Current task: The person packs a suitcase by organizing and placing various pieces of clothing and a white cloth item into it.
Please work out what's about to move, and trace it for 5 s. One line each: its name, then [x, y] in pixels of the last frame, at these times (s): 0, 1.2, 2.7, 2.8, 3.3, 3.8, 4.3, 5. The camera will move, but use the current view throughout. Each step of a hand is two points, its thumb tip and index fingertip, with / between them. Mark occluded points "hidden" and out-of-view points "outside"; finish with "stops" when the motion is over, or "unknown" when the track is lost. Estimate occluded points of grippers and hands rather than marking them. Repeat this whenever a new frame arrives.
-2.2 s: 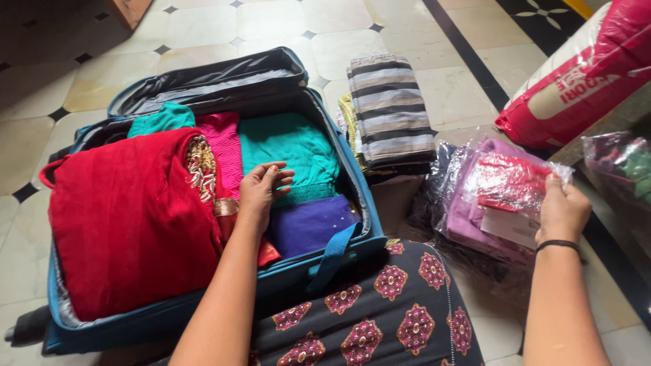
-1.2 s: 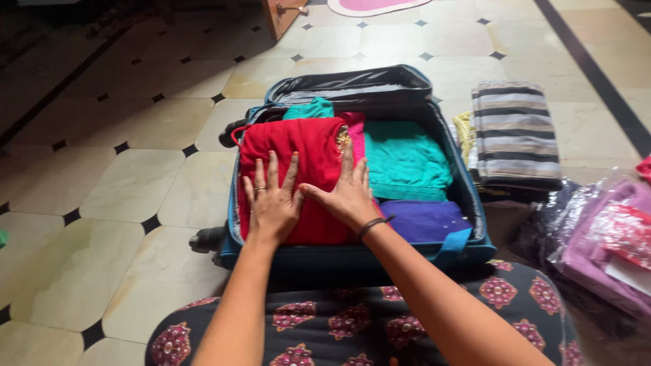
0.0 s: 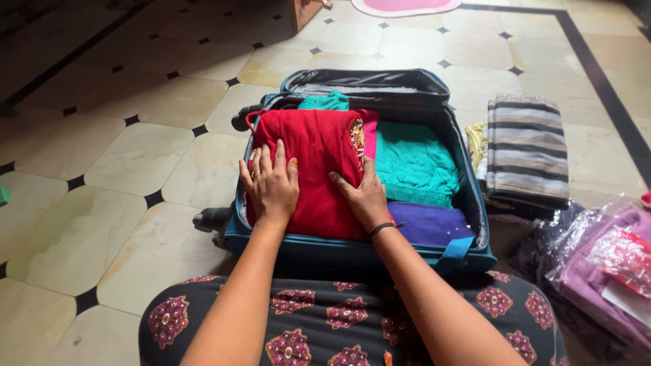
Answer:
stack of folded red clothes with gold trim: [310, 171] [332, 166] [359, 194] [362, 193] [336, 162] [338, 176] [339, 179] [345, 182]
left hand: [295, 161]/[278, 140] [271, 128]/[263, 117] [295, 154]/[318, 156] [308, 172]/[325, 180] [287, 171]/[299, 165] [303, 186]/[306, 193] [304, 190]/[316, 198] [308, 194]/[315, 202]
right hand: [331, 175]/[359, 157] [371, 147]/[380, 135] [409, 175]/[404, 172] [411, 186]/[405, 176] [371, 181]/[379, 147] [367, 178]/[384, 149] [374, 195]/[391, 161] [380, 202]/[404, 158]

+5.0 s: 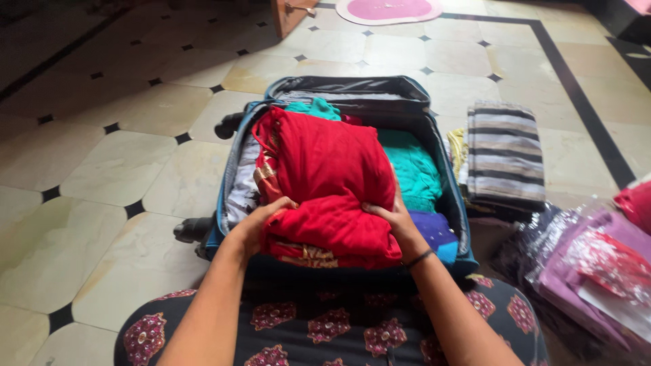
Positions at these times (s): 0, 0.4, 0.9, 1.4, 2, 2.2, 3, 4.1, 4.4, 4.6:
stack of folded red clothes with gold trim: [328, 188] [328, 179] [448, 132] [538, 129] [528, 136] [508, 133] [506, 150] stops
left hand: [291, 200]/[299, 208] [293, 198]/[301, 203] [402, 149]/[399, 135] [502, 141]/[492, 137] [504, 132]/[501, 94] [529, 137]/[541, 95] [498, 162]/[485, 128] [317, 180]/[289, 160] [311, 186]/[295, 162] [306, 179]/[294, 161]
right hand: [362, 206]/[385, 163] [368, 199]/[392, 157] [502, 172]/[509, 151] [579, 162]/[568, 151] [557, 144]/[587, 111] [535, 146]/[545, 109] [496, 149]/[510, 120] [379, 182]/[387, 152] [304, 192]/[299, 168] [306, 182]/[301, 163]

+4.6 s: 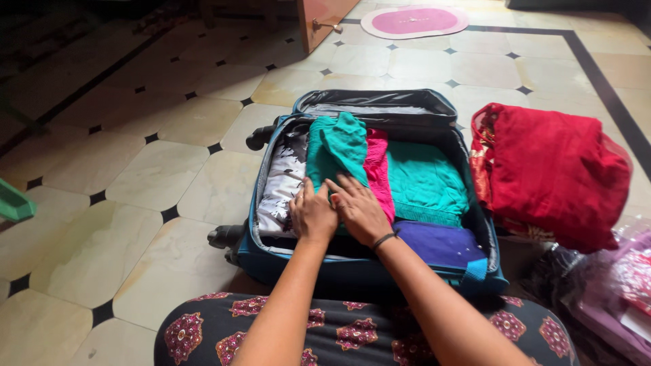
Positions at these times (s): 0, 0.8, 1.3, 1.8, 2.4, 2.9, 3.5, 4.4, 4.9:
narrow folded teal leggings: [337, 168] [336, 181] [334, 180] [328, 179] [327, 183] [327, 183] [377, 189] [358, 201] [356, 198]
left hand: [333, 195]/[321, 176] [322, 181]/[325, 179] [321, 175]/[324, 175] [311, 154]/[310, 181] [314, 166]/[307, 187] [308, 160]/[306, 182] [408, 187]/[393, 162] [366, 152]/[352, 135] [386, 180]/[369, 155]
right hand: [333, 198]/[328, 179] [373, 183]/[373, 168] [378, 160]/[383, 142] [309, 201]/[310, 177] [314, 166]/[323, 143] [349, 180]/[346, 162] [407, 180]/[392, 169] [374, 191]/[370, 188] [381, 187]/[374, 187]

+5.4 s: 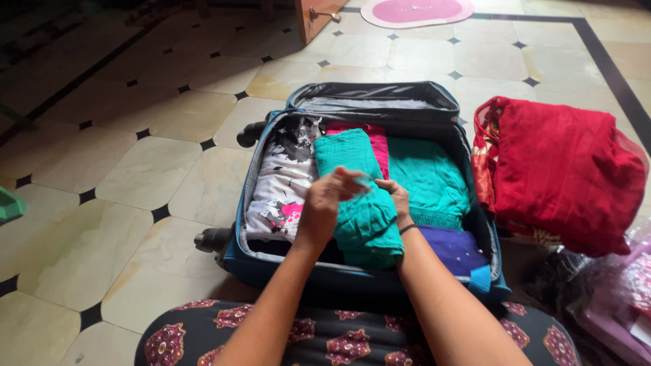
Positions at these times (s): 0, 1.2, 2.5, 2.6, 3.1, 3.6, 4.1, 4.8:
narrow folded teal leggings: [356, 196] [316, 199] [318, 201] [320, 201] [386, 197] [562, 216] outside outside
left hand: [346, 175]/[369, 188] [282, 170]/[304, 169] [295, 171]/[292, 172] [294, 172]/[297, 173] [356, 175]/[346, 162] [535, 180]/[517, 168] outside outside
right hand: [375, 194]/[377, 183] [342, 200]/[325, 205] [345, 225]/[343, 220] [349, 224]/[348, 220] [435, 223]/[428, 216] [646, 260]/[637, 249] outside outside

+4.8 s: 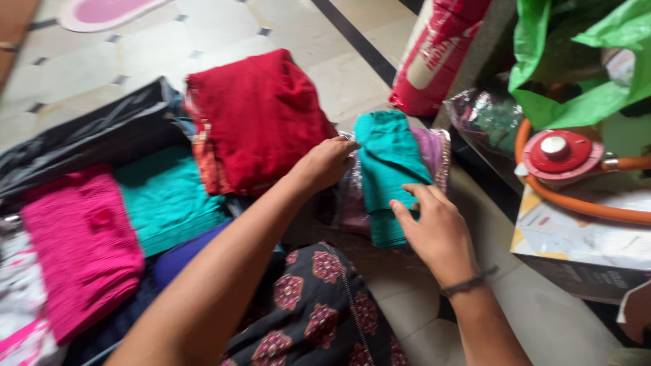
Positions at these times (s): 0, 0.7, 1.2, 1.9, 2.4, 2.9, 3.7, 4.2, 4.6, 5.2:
left hand: [352, 161]/[356, 144] [133, 252]/[123, 234] [150, 283]/[143, 249] [126, 269]/[108, 241] [100, 272]/[105, 253] [97, 265]/[79, 244] [114, 266]/[100, 244] [58, 357]/[82, 313] outside outside
right hand: [397, 206]/[410, 191] [140, 270]/[129, 233] [160, 257]/[158, 217] [150, 246]/[122, 223] [158, 206]/[146, 186] [155, 244]/[117, 215] [163, 234]/[134, 215] [150, 234]/[128, 215] [164, 241]/[134, 213] [157, 238]/[126, 217]

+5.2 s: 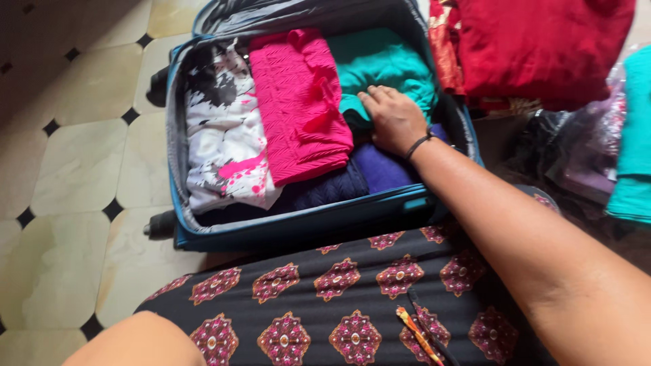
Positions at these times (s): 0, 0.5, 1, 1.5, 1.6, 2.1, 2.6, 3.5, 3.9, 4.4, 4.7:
folded bright pink leggings: [301, 106] [301, 106] [296, 107] [300, 109] [297, 110] [295, 113] [295, 115] [301, 120] [336, 133] stops
left hand: [257, 256]/[267, 197] [287, 84]/[272, 49] [276, 111]/[254, 108] [283, 112]/[277, 105] [287, 109]/[287, 102] [291, 114]/[288, 108] [271, 101]/[292, 106] [272, 90]/[278, 89] [284, 86]/[272, 92] [252, 90]/[255, 91] [264, 91]/[243, 72]
right hand: [376, 125]/[362, 93] [373, 125]/[357, 91] [294, 133]/[310, 86] [322, 89]/[316, 79] [293, 113]/[290, 107] [334, 86]/[327, 71] [282, 132]/[272, 105] [331, 156]/[325, 128] [396, 160]/[378, 136] [394, 160]/[375, 137] [391, 155]/[375, 135]

